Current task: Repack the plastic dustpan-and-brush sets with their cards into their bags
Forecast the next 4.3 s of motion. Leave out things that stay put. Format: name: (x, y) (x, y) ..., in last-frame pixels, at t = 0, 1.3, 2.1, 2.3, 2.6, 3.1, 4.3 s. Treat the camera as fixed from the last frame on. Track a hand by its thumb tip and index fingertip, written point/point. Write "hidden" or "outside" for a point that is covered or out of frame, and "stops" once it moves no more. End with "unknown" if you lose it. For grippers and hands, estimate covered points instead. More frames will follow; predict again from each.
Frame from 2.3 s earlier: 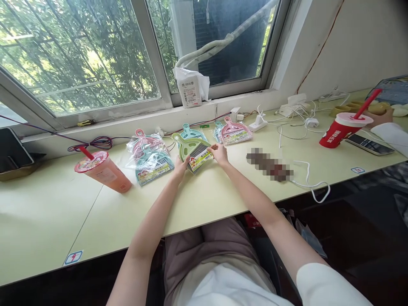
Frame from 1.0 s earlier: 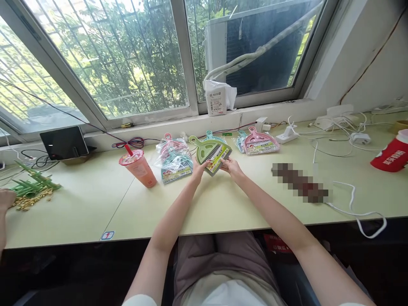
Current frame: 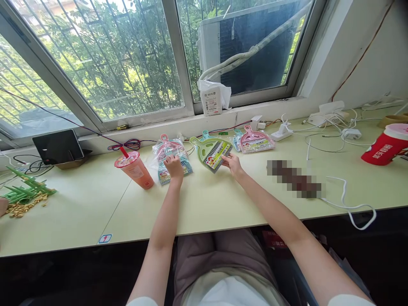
green dustpan and brush set with card: (212, 153) (208, 163) (212, 159) (211, 162) (215, 159) (212, 163) (212, 167)
clear plastic bag: (168, 156) (172, 158) (173, 158) (176, 157) (177, 158) (181, 159) (176, 169)
left hand: (176, 161)/(179, 156) (176, 156)/(174, 154) (185, 163)/(189, 154) (188, 158)/(187, 152) (188, 166)/(191, 157) (191, 164)/(195, 160) (187, 163)/(186, 161)
right hand: (222, 156)/(222, 154) (218, 163)/(217, 161) (223, 159)/(223, 157) (221, 160)/(221, 157) (225, 157)/(226, 155) (221, 161)/(222, 159) (221, 164)/(220, 162)

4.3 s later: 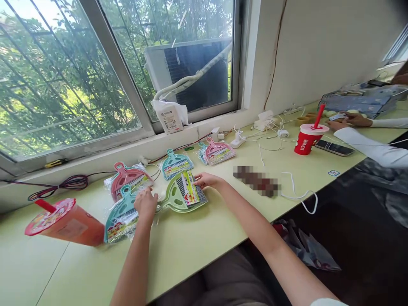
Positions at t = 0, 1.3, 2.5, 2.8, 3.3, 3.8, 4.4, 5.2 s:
green dustpan and brush set with card: (183, 193) (179, 185) (177, 177) (175, 180) (181, 169) (180, 173) stops
clear plastic bag: (140, 208) (159, 182) (160, 168) (168, 175) (178, 164) (178, 169) stops
left hand: (155, 196)/(154, 192) (168, 191)/(172, 184) (151, 183)/(138, 181) (162, 183)/(154, 175) (179, 186)/(179, 177) (182, 188)/(174, 179) stops
right hand: (192, 187)/(191, 184) (187, 185)/(186, 181) (186, 181)/(188, 177) (182, 184)/(186, 180) (189, 177)/(192, 175) (189, 181)/(192, 172) (190, 178)/(196, 167) (191, 178)/(194, 167)

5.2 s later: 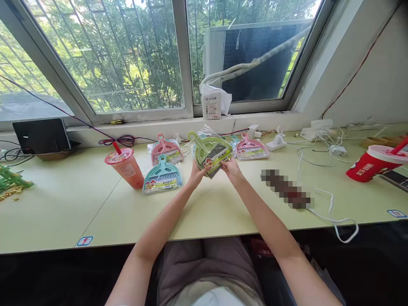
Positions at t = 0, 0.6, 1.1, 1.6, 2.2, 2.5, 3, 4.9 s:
clear plastic bag: (211, 150) (213, 150) (212, 153) (206, 156) (209, 162) (209, 162) (213, 155) (209, 151)
left hand: (211, 165)/(202, 156) (217, 169)/(209, 161) (213, 166)/(206, 159) (203, 164)/(198, 159) (203, 169)/(204, 167) (205, 171)/(204, 168) (210, 167)/(198, 157) (197, 155)/(198, 157)
right hand: (219, 160)/(224, 151) (220, 159)/(226, 151) (220, 159)/(225, 151) (221, 156)/(222, 157) (227, 155)/(228, 156) (224, 158)/(226, 157) (228, 159)/(229, 153) unknown

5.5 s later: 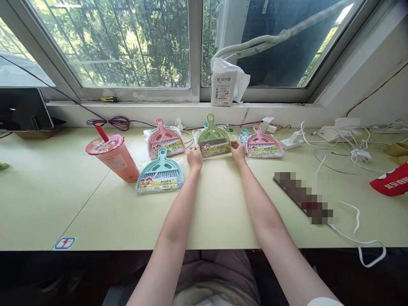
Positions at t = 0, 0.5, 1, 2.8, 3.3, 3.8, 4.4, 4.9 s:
green dustpan and brush set with card: (214, 140) (212, 139) (224, 139) stops
clear plastic bag: (214, 142) (212, 141) (224, 141) stops
bagged teal dustpan and brush set: (160, 173) (160, 173) (160, 173) (164, 141) (164, 139) (164, 137) (176, 147) (170, 156)
left hand: (198, 145)/(200, 149) (206, 149)/(196, 140) (196, 189)/(200, 175) (156, 154)/(147, 147) (156, 151)/(150, 150) (157, 148)/(142, 140) (173, 151)/(173, 140) (200, 169)/(208, 169)
right hand: (227, 145)/(229, 143) (229, 141)/(229, 138) (204, 166)/(204, 153) (185, 147)/(182, 134) (181, 144)/(181, 140) (182, 143)/(183, 133) (259, 131)/(260, 125) (277, 138)/(280, 138)

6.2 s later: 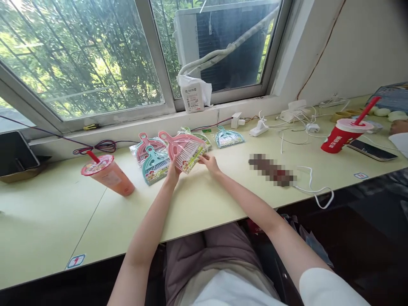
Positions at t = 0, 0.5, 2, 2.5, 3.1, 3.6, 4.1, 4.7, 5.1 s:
pink dustpan: (185, 150) (188, 154) (203, 148) (203, 147) (178, 151) (190, 155) (191, 156) (183, 157) (182, 154)
pink brush with white bristles: (185, 150) (188, 154) (204, 148) (203, 147) (179, 151) (191, 157) (193, 155) (193, 156) (207, 148)
colorful printed card: (193, 159) (196, 163) (210, 156) (208, 155) (218, 151) (211, 150) (234, 155) stops
clear plastic bag: (185, 150) (182, 151) hidden (147, 157) (145, 160) stops
left hand: (176, 155)/(179, 152) (165, 155)/(177, 159) unknown
right hand: (198, 155)/(198, 156) (199, 156)/(202, 153) (211, 148)/(215, 143) (210, 148)/(214, 144) (223, 145)/(223, 140) (208, 149)/(209, 143) (194, 162)/(195, 151) (195, 161)/(195, 152) (207, 145)/(207, 144)

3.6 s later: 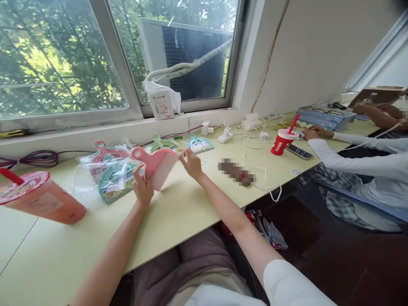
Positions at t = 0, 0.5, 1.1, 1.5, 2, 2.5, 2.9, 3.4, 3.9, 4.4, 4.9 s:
pink dustpan: (158, 166) (163, 166) (152, 167) (151, 165) (160, 184) (162, 185) (162, 185) (163, 185) (158, 184) (168, 183) (169, 184)
pink brush with white bristles: (160, 167) (165, 164) (165, 165) (178, 157) (175, 180) (179, 179) (177, 179) (179, 187) (175, 180) (168, 179) (168, 182)
colorful printed card: (184, 159) (206, 162) stops
left hand: (149, 173)/(143, 166) (164, 178)/(160, 168) (142, 171)/(141, 166) (132, 166)/(134, 164) (150, 175)/(152, 176) (153, 175)/(151, 177) (152, 176)/(151, 178) (155, 176)/(153, 179) (149, 170)/(150, 172) (161, 172)/(161, 172) (165, 173)/(162, 177)
right hand: (178, 158)/(180, 152) (164, 173)/(165, 160) (165, 172)/(165, 162) (177, 155)/(178, 153) (173, 171)/(176, 168) (180, 168)/(177, 167) (180, 169)/(176, 169) (176, 174)/(177, 173) (176, 164)/(178, 166) (174, 166)/(174, 162) (167, 173)/(167, 172)

